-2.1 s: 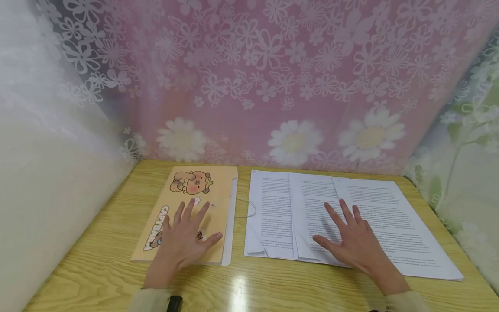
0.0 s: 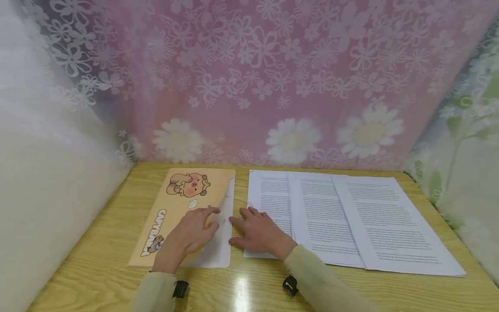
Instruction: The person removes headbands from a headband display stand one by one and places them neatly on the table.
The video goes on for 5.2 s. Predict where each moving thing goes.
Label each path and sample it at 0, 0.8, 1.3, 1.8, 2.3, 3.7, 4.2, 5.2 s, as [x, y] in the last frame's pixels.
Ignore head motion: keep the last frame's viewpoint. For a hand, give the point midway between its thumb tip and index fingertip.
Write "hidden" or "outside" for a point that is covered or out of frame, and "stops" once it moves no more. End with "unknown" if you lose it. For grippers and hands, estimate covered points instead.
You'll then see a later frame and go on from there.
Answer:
left hand: [224, 216] [210, 201] [200, 198] [190, 194] [190, 193] [193, 194] stops
right hand: [235, 228] [236, 229] [238, 229] [242, 230] [243, 229] [328, 210] [363, 210] [408, 214]

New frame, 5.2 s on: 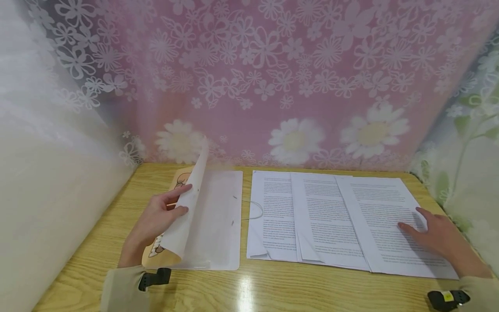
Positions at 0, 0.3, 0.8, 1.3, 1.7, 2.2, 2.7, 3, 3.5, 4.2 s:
stack of printed papers: [396, 224] [396, 224] [396, 225] [393, 226] [381, 220] [366, 213] [341, 209] [325, 207] [305, 205] [276, 201]
right hand: [415, 216] [415, 218] [419, 218] [429, 214] [417, 212] [407, 210] [382, 205] [366, 204] [345, 200] [317, 195]

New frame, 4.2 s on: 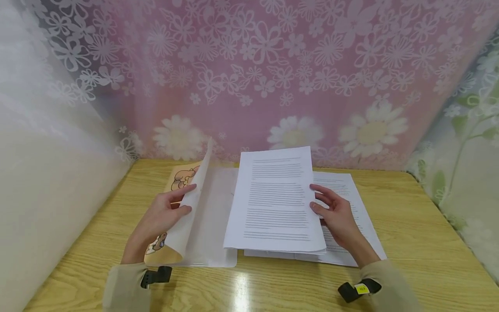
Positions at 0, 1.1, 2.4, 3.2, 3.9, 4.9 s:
stack of printed papers: [275, 199] [240, 200] [225, 201] [215, 203] [213, 204] [206, 206]
right hand: [315, 193] [280, 190] [260, 187] [247, 189] [242, 187] [230, 188]

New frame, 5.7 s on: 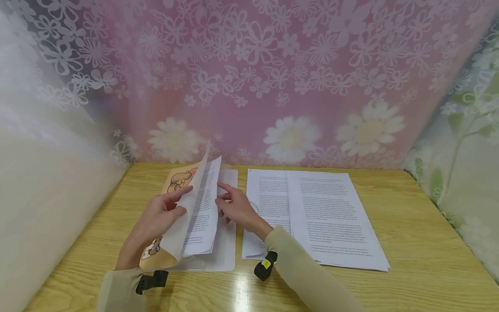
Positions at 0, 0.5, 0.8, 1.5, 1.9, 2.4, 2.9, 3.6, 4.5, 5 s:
right hand: [221, 191] [226, 194] [234, 195] [270, 195] [292, 197] [319, 197] [348, 205] [366, 217] [365, 219] [369, 209]

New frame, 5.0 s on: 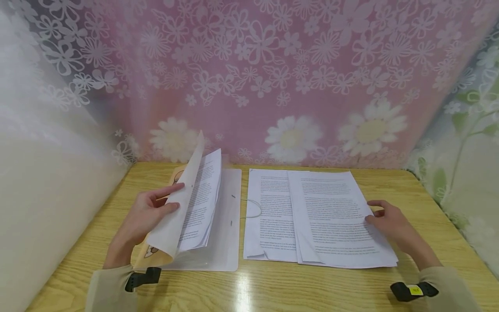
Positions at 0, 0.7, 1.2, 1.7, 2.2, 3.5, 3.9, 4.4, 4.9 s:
stack of printed papers: [337, 218] [332, 211] [322, 202] [310, 198] [292, 199] [262, 204] [253, 202] [247, 202] [241, 204]
right hand: [371, 210] [366, 212] [360, 209] [349, 208] [333, 206] [302, 203] [292, 202] [286, 199] [280, 201]

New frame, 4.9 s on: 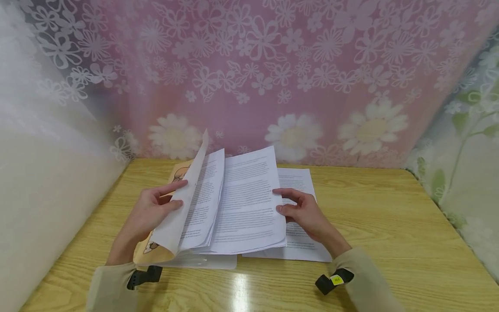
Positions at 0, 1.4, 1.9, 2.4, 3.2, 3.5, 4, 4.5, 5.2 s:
stack of printed papers: [241, 202] [231, 204] [228, 204] [227, 204] [225, 203] stops
right hand: [280, 199] [259, 191] [252, 192] [248, 192] [238, 193] [236, 193] [232, 192] [229, 195] [241, 201]

